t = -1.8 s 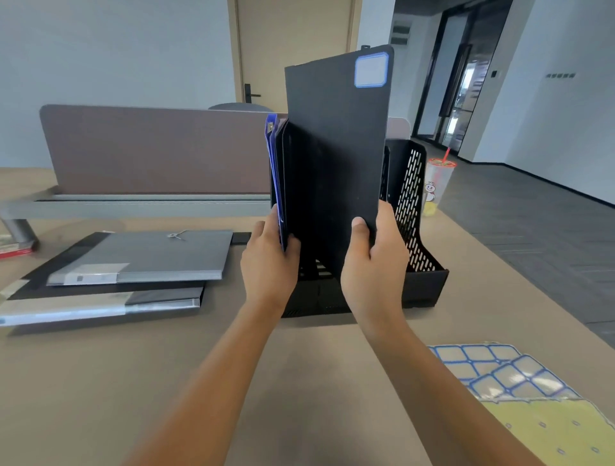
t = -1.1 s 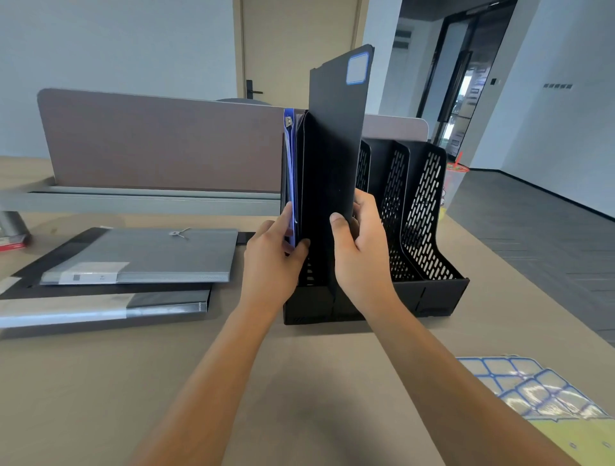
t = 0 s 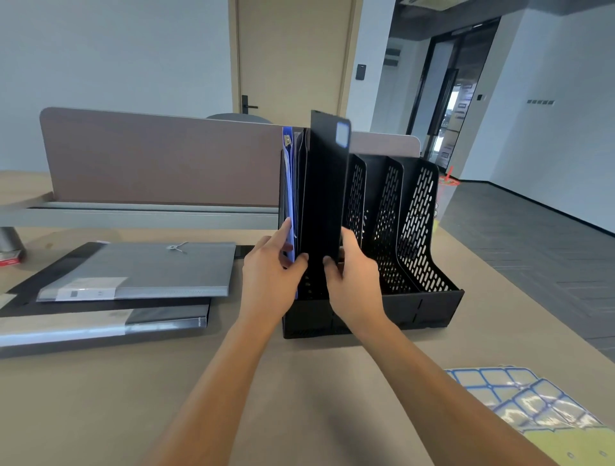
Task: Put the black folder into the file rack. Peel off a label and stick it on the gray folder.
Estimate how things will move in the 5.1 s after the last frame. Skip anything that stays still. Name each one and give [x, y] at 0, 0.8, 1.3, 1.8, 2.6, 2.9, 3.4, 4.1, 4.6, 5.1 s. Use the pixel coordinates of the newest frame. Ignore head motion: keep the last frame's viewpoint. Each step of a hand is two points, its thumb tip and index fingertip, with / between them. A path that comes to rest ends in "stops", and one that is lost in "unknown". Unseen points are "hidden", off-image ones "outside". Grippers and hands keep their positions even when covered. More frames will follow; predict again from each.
black folder with blue-bordered label: [327, 202] [311, 211] [326, 217] stops
gray folder with string clasp: [149, 270] [149, 270] [149, 270] [149, 270] [149, 315] [143, 424] outside outside outside outside
black folder with white spine strip: [100, 306] [100, 306] [100, 306] [100, 306] [107, 335] [70, 381] [108, 351] stops
black folder with white spine strip: [104, 328] [104, 328] [104, 328] [104, 328] [57, 392] outside outside outside outside hidden
left hand: [302, 249]/[288, 220] [306, 254]/[288, 213] [240, 292]/[232, 276] [116, 336]/[94, 299] [69, 370]/[78, 361] outside/[16, 429] outside outside outside outside/[470, 445]
right hand: [327, 256]/[334, 224] [311, 271]/[323, 211] [297, 310]/[305, 267] [172, 338]/[189, 295] [121, 389]/[153, 353] outside outside outside outside outside

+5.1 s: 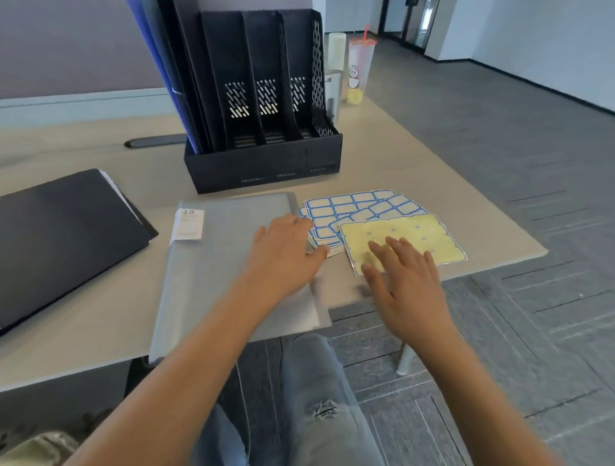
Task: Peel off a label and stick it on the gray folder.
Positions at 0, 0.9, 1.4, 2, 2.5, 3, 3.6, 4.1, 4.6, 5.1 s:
sheet of blue-bordered labels: [380, 213] [380, 213] [388, 212] [394, 203] [378, 202] [314, 203] [314, 209] [314, 207] [313, 213] [317, 208]
yellow backing sheet: [404, 242] [428, 231] [430, 231] [434, 227] [438, 226] [433, 238] stops
white label sticker with blue border: hidden hidden hidden hidden [358, 189] [297, 170] [288, 167] [288, 161] [282, 169] [296, 156]
left hand: [326, 244]/[312, 226] [371, 230]/[361, 223] [371, 231]/[354, 227] [374, 215]/[372, 200] [345, 193]/[358, 183] [286, 168]/[294, 140] [280, 165]/[274, 173] [279, 170]/[279, 170] [269, 179]/[284, 173] [279, 173]/[293, 166]
right hand: [370, 264]/[373, 246] [404, 258]/[408, 238] [405, 258]/[408, 239] [405, 257]/[408, 239] [401, 252]/[408, 232] [317, 186]/[328, 146] [314, 162]/[309, 167] [307, 166]/[303, 159] [285, 170]/[287, 168] [307, 156]/[307, 162]

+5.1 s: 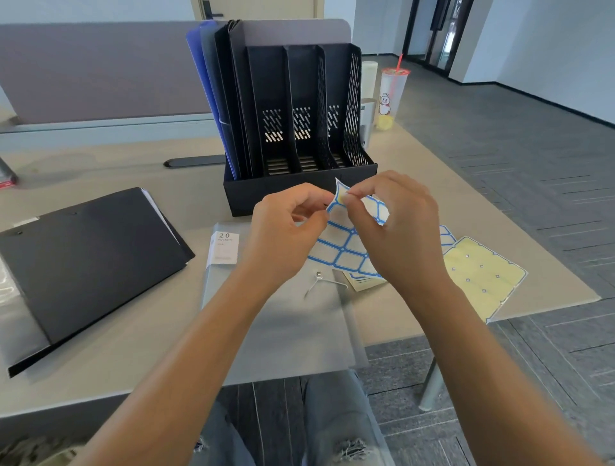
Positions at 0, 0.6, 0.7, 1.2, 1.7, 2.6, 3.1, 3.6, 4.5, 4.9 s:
gray folder with string clasp: [281, 306] [281, 306] [281, 306] [281, 306] [281, 306] [281, 306] [272, 288] [260, 218] [280, 143] [292, 141]
sheet of blue-bordered labels: [354, 240] [454, 194] [459, 211] [450, 267] stops
white label sticker with blue border: [342, 194] [495, 148] [521, 153] [428, 208] [406, 205] [303, 238] [291, 247] [301, 173] [337, 99] [329, 100]
left hand: [324, 209]/[340, 204] [426, 165]/[437, 158] [427, 182]/[436, 175] [402, 221]/[409, 215] [394, 205]/[402, 204] [246, 240]/[223, 231] [223, 234]/[209, 216] [190, 182]/[170, 146] [284, 78]/[297, 61] [280, 77]/[312, 53]
right hand: [353, 195]/[353, 200] [520, 150]/[506, 155] [541, 158]/[526, 163] [439, 207]/[434, 212] [427, 217]/[424, 205] [314, 232]/[315, 239] [298, 238]/[300, 245] [313, 172]/[312, 179] [351, 103]/[349, 112] [346, 101]/[346, 114]

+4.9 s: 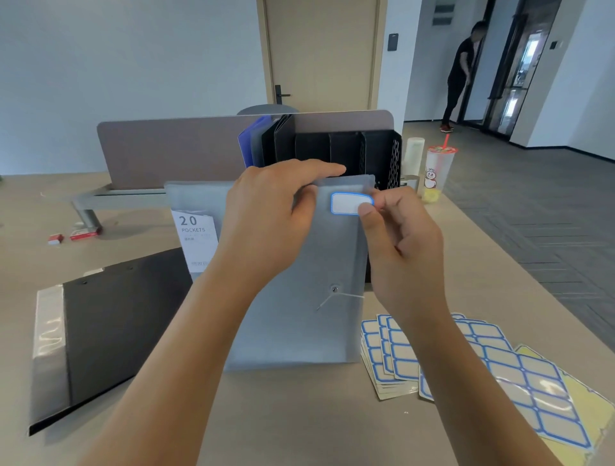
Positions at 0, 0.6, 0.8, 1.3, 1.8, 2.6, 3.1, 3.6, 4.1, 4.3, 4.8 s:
gray folder with string clasp: [286, 279] [294, 272] [296, 272] [289, 280] [287, 285] [282, 293] [282, 293] [275, 305] [267, 313] stops
white label sticker with blue border: [352, 204] [351, 194] [352, 195] [354, 197] [354, 200] [355, 203] [354, 202] [353, 206] [353, 208] [358, 210] [366, 209]
left hand: [304, 186]/[336, 165] [326, 187]/[342, 168] [330, 187]/[340, 167] [332, 191]/[340, 171] [332, 193]/[340, 174] [334, 196]/[340, 177] [333, 198]/[343, 183] [331, 203]/[343, 188] [335, 203]/[343, 191] [346, 199]/[347, 196] [358, 194]/[358, 198]
right hand: [369, 206]/[369, 218] [368, 194]/[367, 207] [368, 194]/[368, 207] [370, 196]/[370, 209] [373, 198]/[371, 212] [373, 200]/[370, 212] [372, 200]/[371, 216] [372, 205]/[399, 209] [379, 198]/[370, 201] [380, 200]/[370, 205] [376, 215]/[375, 210]

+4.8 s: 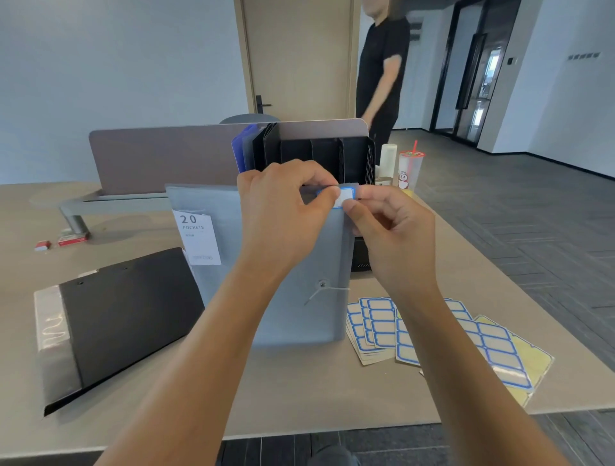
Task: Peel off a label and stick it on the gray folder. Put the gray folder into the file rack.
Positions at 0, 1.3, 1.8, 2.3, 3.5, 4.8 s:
gray folder with string clasp: [273, 267] [268, 271] [245, 275] [311, 235] [290, 165] [278, 180]
white label sticker with blue border: [344, 196] [332, 204] [315, 206] [388, 163] [295, 102] hidden
left hand: [337, 184]/[337, 187] [285, 214]/[261, 157] [196, 284]/[152, 240] [271, 230]/[223, 182] [269, 215]/[251, 195] [265, 215]/[247, 196]
right hand: [352, 202]/[351, 197] [332, 238]/[334, 243] [293, 274]/[306, 284] [356, 269]/[352, 251] [300, 173]/[308, 162] [277, 233]/[285, 203]

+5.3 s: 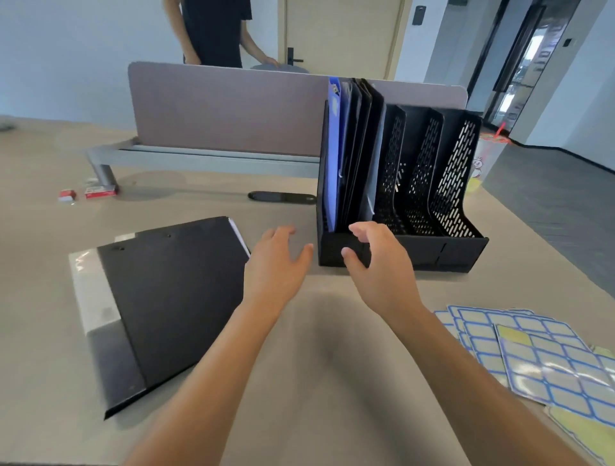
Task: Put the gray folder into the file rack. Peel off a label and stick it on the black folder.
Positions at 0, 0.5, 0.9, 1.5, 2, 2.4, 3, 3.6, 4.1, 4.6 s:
black folder with white spine strip: [168, 300] [186, 288] [197, 294] [275, 366] [357, 375] [356, 380] stops
sheet of blue-bordered labels: [567, 375] [567, 375] [567, 375] [567, 375] [567, 375] [567, 375] [567, 375] [546, 370] [549, 362] [542, 350]
left hand: [308, 240]/[293, 224] [152, 330]/[132, 305] [166, 352]/[147, 319] [259, 438]/[247, 384] [371, 423]/[344, 378] [523, 380]/[486, 349] [540, 352]/[513, 328] [543, 349]/[531, 334] [527, 335]/[537, 329] [517, 358]/[523, 349]
right hand: [347, 249]/[352, 226] [206, 332]/[218, 295] [219, 378]/[232, 334] outside/[319, 443] outside/[430, 446] [568, 424]/[569, 393] [576, 404]/[567, 367] [579, 404]/[569, 367] [583, 405]/[577, 366] [550, 375]/[559, 350]

